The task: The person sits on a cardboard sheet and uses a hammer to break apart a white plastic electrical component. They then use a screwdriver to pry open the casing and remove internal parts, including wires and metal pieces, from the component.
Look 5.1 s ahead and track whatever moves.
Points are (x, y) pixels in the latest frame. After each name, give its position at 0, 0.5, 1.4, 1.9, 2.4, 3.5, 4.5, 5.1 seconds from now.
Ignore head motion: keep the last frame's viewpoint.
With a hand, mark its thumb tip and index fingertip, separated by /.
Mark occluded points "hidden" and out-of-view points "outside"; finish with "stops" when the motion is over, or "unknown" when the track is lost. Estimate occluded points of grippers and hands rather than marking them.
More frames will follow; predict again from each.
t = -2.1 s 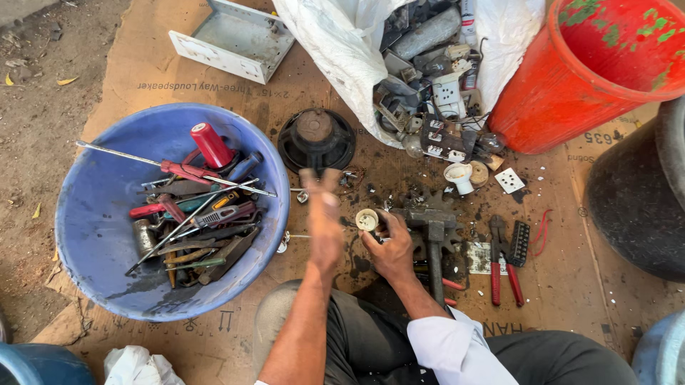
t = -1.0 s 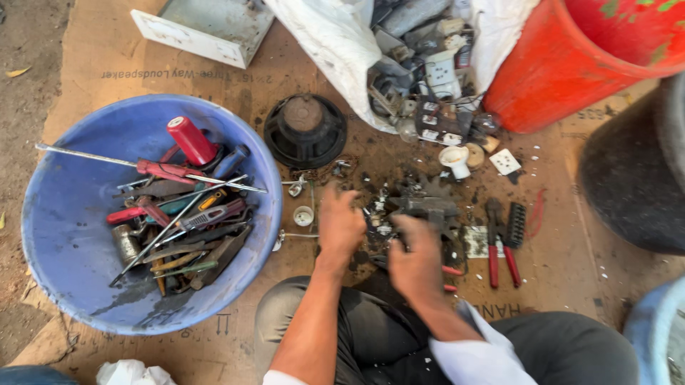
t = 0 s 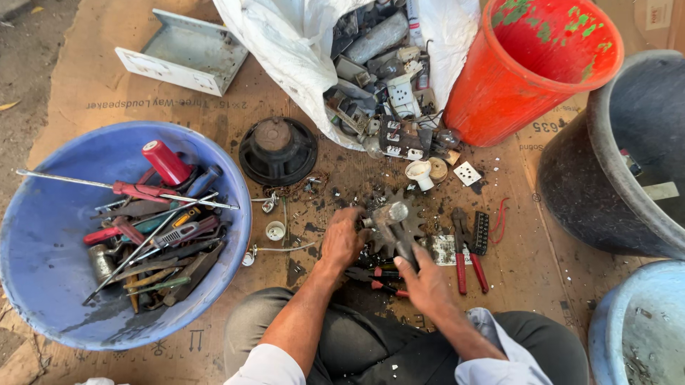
hammer: (400, 237) (401, 230) (400, 233) (399, 232) (405, 230) (414, 244) (405, 253) (415, 247)
small metal and plastic fitting: (366, 222) (365, 222) (366, 222) (366, 224) (361, 221) (356, 217) (326, 208) hidden
left hand: (368, 232)/(363, 210) (366, 231)/(356, 194) (365, 234)/(360, 210) (361, 234)/(357, 201) (361, 229)/(362, 213) (358, 224)/(358, 207) (338, 207)/(326, 203) (322, 216)/(324, 205)
right hand: (399, 261)/(410, 249) (398, 254)/(407, 236) (399, 260)/(408, 246) (398, 256)/(405, 243) (403, 254)/(405, 243) (409, 254)/(409, 254) (542, 181)/(530, 184) (403, 261)/(408, 257)

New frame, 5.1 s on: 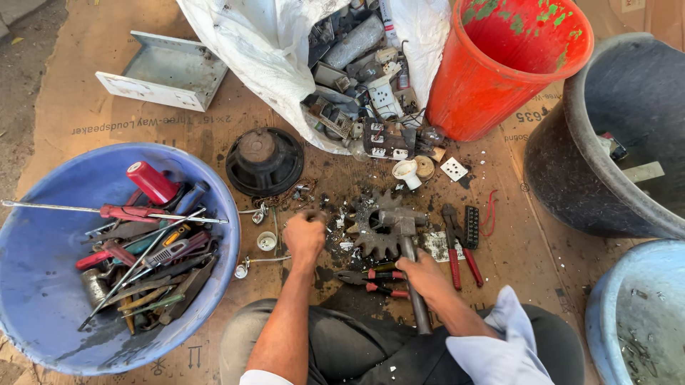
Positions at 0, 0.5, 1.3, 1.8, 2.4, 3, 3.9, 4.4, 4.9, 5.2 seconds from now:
black switch panel: (389, 140) (389, 140) (358, 124) (340, 142) stops
white bulb holder: (407, 173) (407, 173) (407, 173) (418, 167) (340, 239) (354, 235) (332, 236) hidden hidden hidden
left hand: (315, 222)/(316, 211) (313, 201)/(308, 201) (352, 150)/(354, 133) (418, 164)/(410, 161) (352, 256)/(326, 241) (358, 248)/(333, 225) (336, 252)/(313, 234) outside outside (342, 241)/(334, 229)
right hand: (398, 263)/(403, 258) (385, 274)/(389, 267) (380, 274)/(385, 266) (376, 273)/(385, 269) (378, 271)/(377, 272) (392, 273)/(405, 255) (397, 268)/(403, 257) (386, 264)/(386, 265) (384, 269)/(394, 268) (417, 227)/(436, 233)

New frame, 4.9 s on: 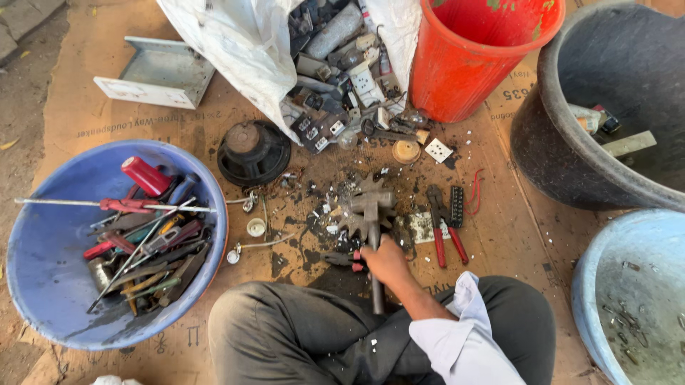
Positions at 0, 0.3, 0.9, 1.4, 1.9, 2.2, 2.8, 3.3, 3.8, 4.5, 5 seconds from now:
white square socket: (438, 150) (438, 150) (401, 142) (343, 208) (354, 223) (342, 220) (298, 220) (296, 217) (310, 217) (330, 227) (334, 230)
left hand: (207, 360)/(192, 354) (312, 220)/(305, 209) (327, 202)/(322, 194) (343, 221)/(337, 196) (353, 233)/(350, 206) (346, 230)/(342, 199) (293, 205)/(302, 198) (288, 201)/(297, 194) (302, 201)/(318, 196) (327, 212)/(335, 208) (335, 219)/(344, 213)
right hand: (360, 248)/(371, 247) (392, 206)/(412, 212) (407, 151)/(410, 141) (367, 221)/(367, 204) (357, 234)/(359, 215) (345, 241)/(348, 227) (401, 241)/(406, 232) (396, 271)/(393, 269) (386, 252)/(386, 255) (348, 252)/(345, 242) (352, 243)/(345, 243)

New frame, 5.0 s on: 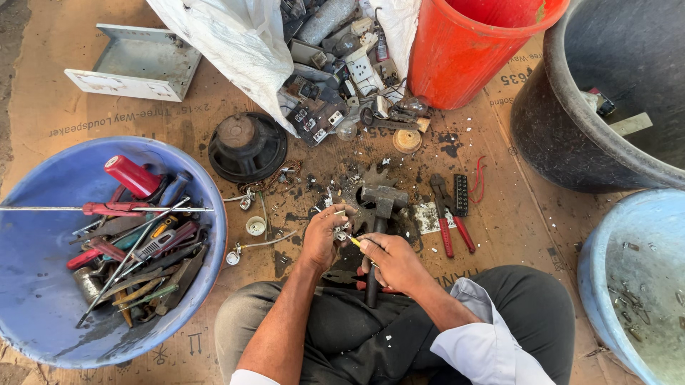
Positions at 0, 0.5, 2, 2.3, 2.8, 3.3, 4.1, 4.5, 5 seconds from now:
white square socket: (341, 229) (344, 229) (343, 230) (343, 229) (342, 234) (341, 238) (340, 244) stops
left hand: (343, 218)/(352, 211) (347, 220)/(356, 214) (344, 212)/(356, 213) (346, 213)/(357, 212) (345, 220)/(355, 219) (345, 222)/(353, 222) (342, 221)/(352, 231) stops
right hand: (364, 244)/(355, 243) (366, 242)/(357, 243) (364, 241)/(357, 250) (364, 241)/(357, 249) (358, 249)/(354, 242) (363, 248)/(354, 254) (361, 282)/(355, 244) (357, 259)/(355, 259) (362, 271)/(355, 247)

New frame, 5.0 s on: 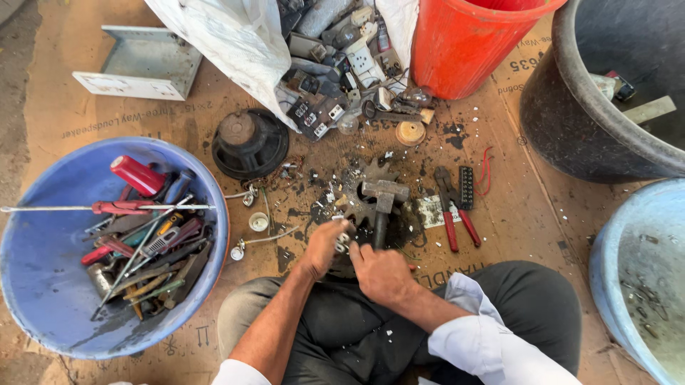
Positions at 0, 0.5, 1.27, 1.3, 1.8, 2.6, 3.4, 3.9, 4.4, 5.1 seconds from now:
white square socket: (342, 241) (335, 231) (334, 222) (337, 223) (294, 218) (319, 213) (309, 215) (310, 212) (307, 212) (306, 220)
small yellow screwdriver: hidden (356, 241) (365, 225) (363, 227) (346, 259) stops
long blue-handled screwdriver: (151, 229) (151, 229) (151, 229) (151, 229) (151, 229) (183, 211) (407, 289) (400, 289) (413, 273) (353, 270)
left hand: (343, 221)/(353, 231) (330, 209)/(348, 215) (345, 218)/(349, 212) (346, 218)/(349, 214) (267, 197)/(286, 198) (304, 198)/(314, 198) (302, 199)/(320, 191) (306, 197)/(323, 190) (303, 189)/(318, 189) (280, 191)/(303, 209)
right hand: (361, 266)/(355, 242) (362, 244)/(357, 243) (369, 236)/(370, 226) (366, 238)/(369, 226) (313, 243)/(325, 234) (224, 190)/(207, 179) (459, 354)/(461, 329) (448, 350)/(448, 321) (455, 339)/(458, 314) (396, 326)/(400, 303)

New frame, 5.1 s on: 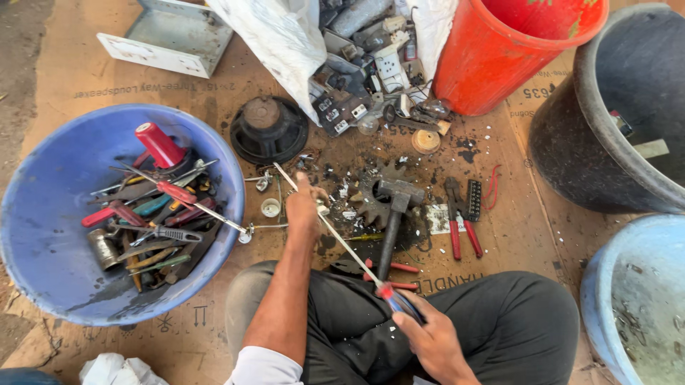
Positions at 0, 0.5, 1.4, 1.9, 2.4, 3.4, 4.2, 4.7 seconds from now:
white square socket: (320, 207) hidden hidden hidden hidden (316, 225) (321, 233) (301, 216)
long blue-handled screwdriver: (359, 262) (455, 262) (394, 256) (387, 267) (376, 270) (426, 260) (376, 285) (391, 310)
left hand: (298, 176)/(319, 196) (366, 204)/(352, 210) (373, 245)/(349, 240) (387, 263)/(353, 250) (375, 264)/(358, 257) (293, 194)/(312, 197) (298, 191)/(321, 198) (288, 180)/(306, 201)
right hand: (400, 317)/(404, 296) (481, 305)/(491, 273) (459, 296)/(464, 267) (451, 299)/(449, 275) (430, 294)/(424, 285) (491, 311)/(495, 286) (407, 336)/(402, 314) (417, 352)/(406, 336)

